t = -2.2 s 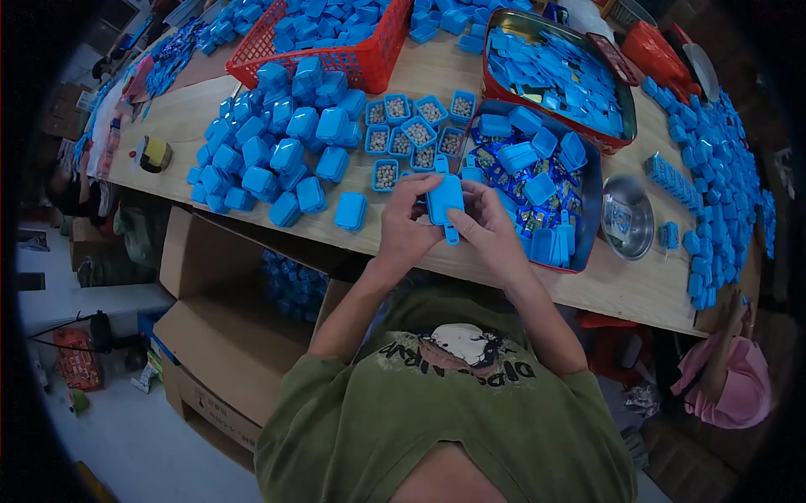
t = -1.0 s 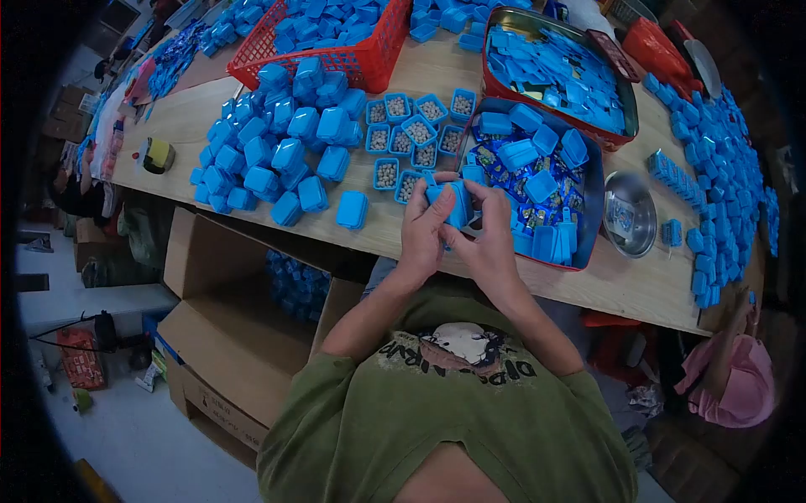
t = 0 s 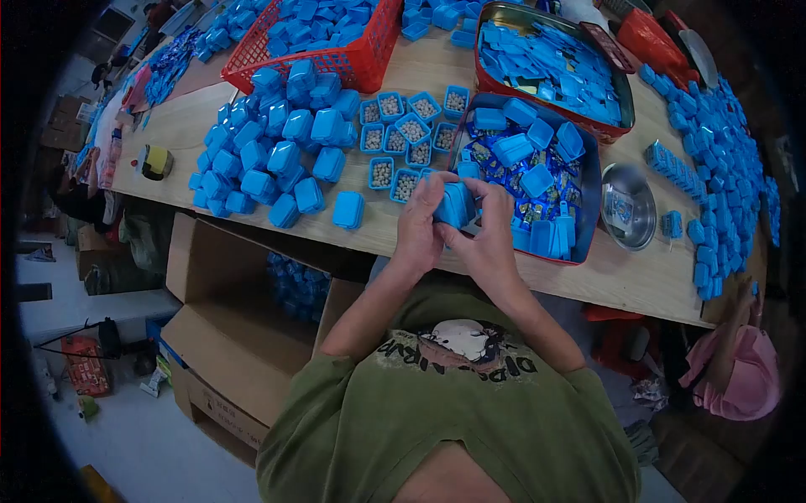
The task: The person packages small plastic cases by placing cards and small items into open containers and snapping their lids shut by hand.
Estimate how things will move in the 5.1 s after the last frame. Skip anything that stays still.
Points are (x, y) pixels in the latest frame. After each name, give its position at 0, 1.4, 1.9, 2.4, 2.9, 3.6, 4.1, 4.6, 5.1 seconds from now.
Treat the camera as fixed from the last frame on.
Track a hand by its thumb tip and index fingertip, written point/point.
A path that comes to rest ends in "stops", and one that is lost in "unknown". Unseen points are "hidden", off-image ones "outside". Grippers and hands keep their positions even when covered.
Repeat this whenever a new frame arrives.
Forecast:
blue plastic case with lid: (455, 205) (459, 207) (464, 209) (462, 212) (470, 230) (465, 187) (469, 213) (474, 217) (465, 233)
left hand: (439, 180)/(449, 179) (454, 191)/(461, 180) (468, 220)/(464, 179) (473, 246)/(492, 225) (478, 265)/(493, 246) (443, 194)/(427, 147) (478, 232)/(468, 172) (481, 248)/(503, 230) (473, 261)/(494, 252)
right hand: (442, 229)/(469, 183) (449, 229)/(476, 184) (473, 206)/(476, 186) (484, 226)/(485, 206) (485, 247)/(474, 207) (481, 206)/(490, 165) (475, 213)/(488, 202) (492, 236)/(492, 202) (484, 250)/(479, 214)

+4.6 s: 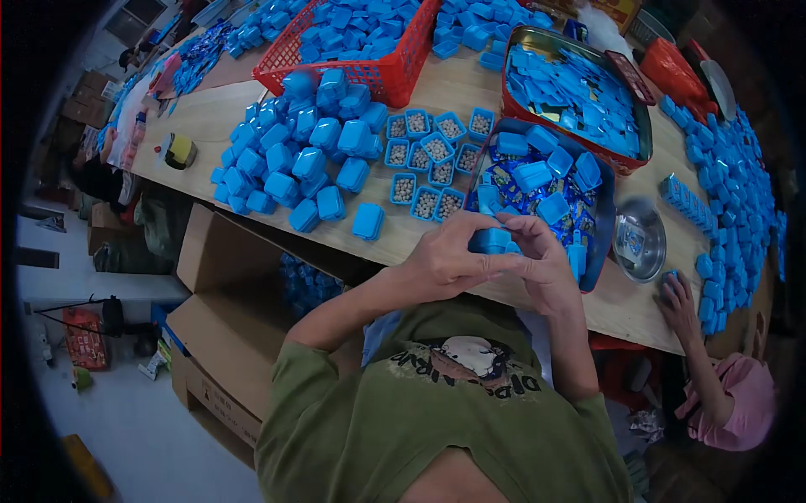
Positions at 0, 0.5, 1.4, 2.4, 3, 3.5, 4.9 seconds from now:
blue plastic case with lid: (491, 241) (482, 256) (311, 105) (319, 105) stops
blue container of white beads: (403, 190) (403, 190) (403, 190) (401, 185) (449, 213) (476, 218) (480, 226)
blue plastic insert tray: (531, 176) (531, 176) (531, 176) (531, 176) (537, 177) (539, 165) (492, 223)
left hand: (494, 271)/(517, 256) (486, 283)/(508, 276) (312, 89)/(307, 100) (392, 201)/(397, 166) (458, 239)/(449, 192) (483, 246)/(476, 200) (486, 253)/(483, 196)
right hand: (506, 260)/(509, 228) (497, 273)/(495, 237) (503, 236)/(508, 215) (537, 193)/(559, 173) (527, 187)/(552, 156) (531, 178)/(548, 151) (486, 255)/(486, 198)

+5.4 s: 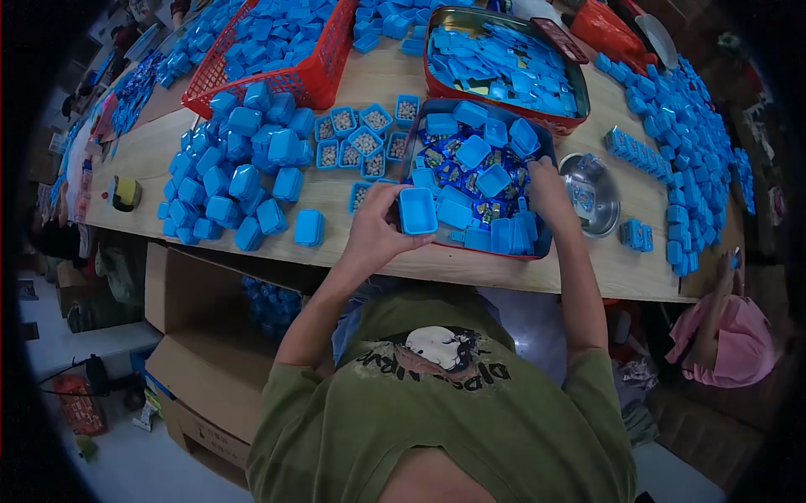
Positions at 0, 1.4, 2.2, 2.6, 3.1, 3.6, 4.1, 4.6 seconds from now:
blue container of white beads: (417, 214) (427, 220) (422, 215) (420, 215) (417, 212) (413, 224) (378, 207) (381, 209)
blue plastic insert tray: (418, 210) (429, 215) (424, 211) (422, 210) (419, 208) (415, 220) (379, 203) (384, 206)
blue and yellow printed packet: hidden (432, 210) (426, 206) (424, 206) (420, 208) (417, 221) (380, 203) (385, 206)
left hand: (430, 237)/(413, 191) (433, 243)/(427, 194) (435, 241)/(423, 186) (432, 242)/(422, 185) (431, 240)/(420, 186) (427, 245)/(414, 190) (400, 227)/(376, 180) (401, 230)/(381, 180)
right hand: (536, 180)/(531, 170) (443, 197)/(438, 191) (438, 207)/(430, 178) (445, 191)/(423, 178) (426, 207)/(429, 189) (421, 220)/(419, 205) (416, 180)/(424, 161) (428, 170)/(440, 141)

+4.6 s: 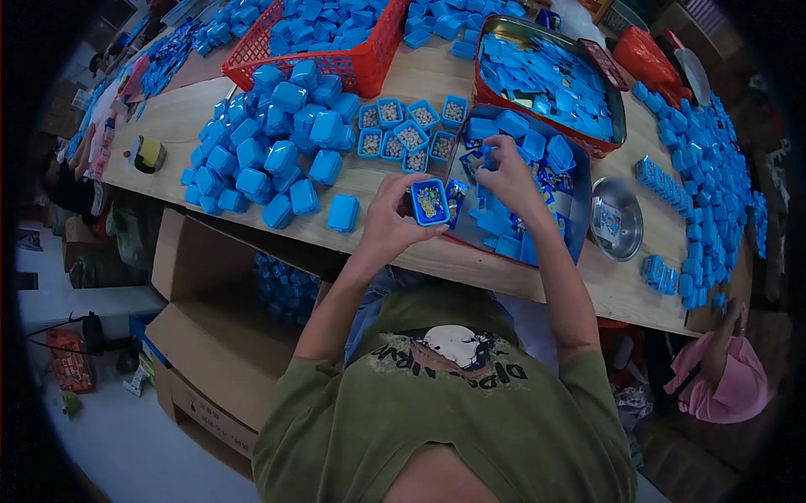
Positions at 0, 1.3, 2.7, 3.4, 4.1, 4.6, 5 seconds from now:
blue container of white beads: (429, 205) (462, 219) (468, 231) (466, 231) (462, 208) (468, 206) (476, 204)
blue lid with tabs: (489, 158) (468, 214) (475, 226) (474, 229) (460, 202) (470, 199) (480, 199)
left hand: (442, 229)/(429, 176) (469, 245)/(458, 192) (471, 256)/(470, 202) (471, 255)/(470, 200) (466, 224)/(452, 181) (467, 185)/(465, 175) (473, 189)/(474, 167)
right hand: (472, 173)/(487, 147) (469, 206)/(473, 187) (479, 191)/(483, 196) (475, 196)/(491, 192) (472, 224)/(473, 197) (467, 226)/(485, 190) (471, 229)/(490, 191)

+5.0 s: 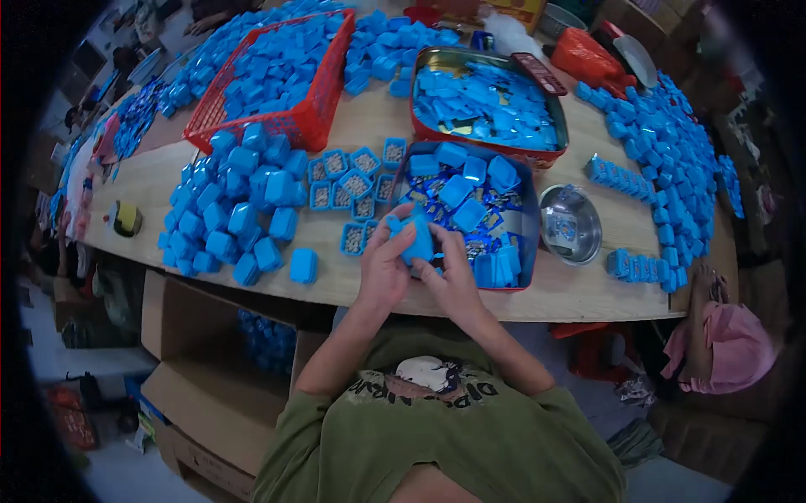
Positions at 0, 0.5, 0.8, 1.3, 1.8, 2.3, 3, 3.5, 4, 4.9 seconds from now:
blue container of white beads: (414, 240) (414, 240) (415, 242) (418, 240) (405, 249) (404, 248) (411, 258) (418, 265) (421, 273) (405, 248)
blue lid with tabs: (418, 235) (418, 235) (419, 236) (418, 229) (410, 242) (408, 244) (413, 251) (422, 260) (422, 265) (409, 242)
left hand: (407, 227)/(409, 205) (409, 228)/(405, 209) (397, 223)/(409, 207) (422, 245)/(413, 203) (425, 268)/(404, 216) (422, 264)/(397, 217) (426, 274)/(416, 231) (426, 292)/(440, 275) (427, 299)/(441, 281) (418, 267)/(405, 211)
right hand: (415, 264)/(428, 225) (415, 264)/(428, 225) (414, 264)/(428, 226) (422, 257)/(433, 225) (422, 258)/(427, 235) (422, 268)/(425, 261) (426, 260)/(434, 253) (427, 276)/(428, 243) (430, 279)/(422, 252) (421, 249)/(428, 226)

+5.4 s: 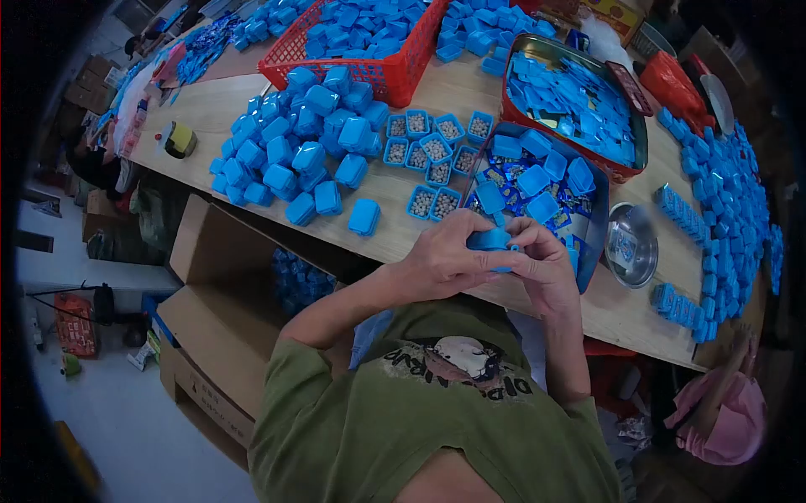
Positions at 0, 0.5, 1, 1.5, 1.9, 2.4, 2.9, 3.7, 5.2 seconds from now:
blue container of white beads: (487, 243) (485, 258) (419, 191) (401, 186) (389, 183) (376, 179) (370, 176) hidden (370, 177)
blue lid with tabs: (491, 238) (488, 254) (421, 186) (384, 168) (398, 190) (398, 190) (386, 181) (464, 160) (457, 190)
left hand: (494, 278)/(516, 260) (484, 288)/(507, 285) (429, 207)/(428, 168) (389, 187)/(378, 168) (407, 158)/(395, 134) (364, 177)/(361, 159) (361, 175)/(361, 160) (388, 190)/(374, 170) (436, 196)/(432, 178)
right hand: (508, 264)/(517, 244) (500, 276)/(499, 241) (498, 233)/(497, 215) (527, 232)/(533, 216) (565, 206)/(569, 200) (472, 213)/(480, 193) (396, 190)/(391, 175) (466, 172)/(471, 156) (461, 200)/(471, 190)

